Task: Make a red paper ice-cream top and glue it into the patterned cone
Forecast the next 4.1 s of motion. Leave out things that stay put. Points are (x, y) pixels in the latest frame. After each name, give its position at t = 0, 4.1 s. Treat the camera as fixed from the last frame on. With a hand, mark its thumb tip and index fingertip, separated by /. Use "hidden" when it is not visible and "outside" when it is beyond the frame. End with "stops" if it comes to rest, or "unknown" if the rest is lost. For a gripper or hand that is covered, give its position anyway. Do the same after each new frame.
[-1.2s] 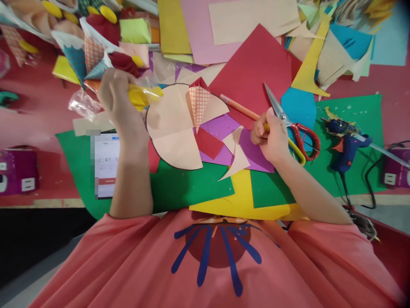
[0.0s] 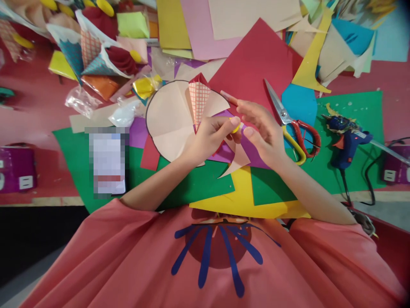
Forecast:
left hand: (243, 116)/(239, 138) (222, 112)/(244, 109)
right hand: (243, 128)/(235, 106) (217, 172)/(199, 141)

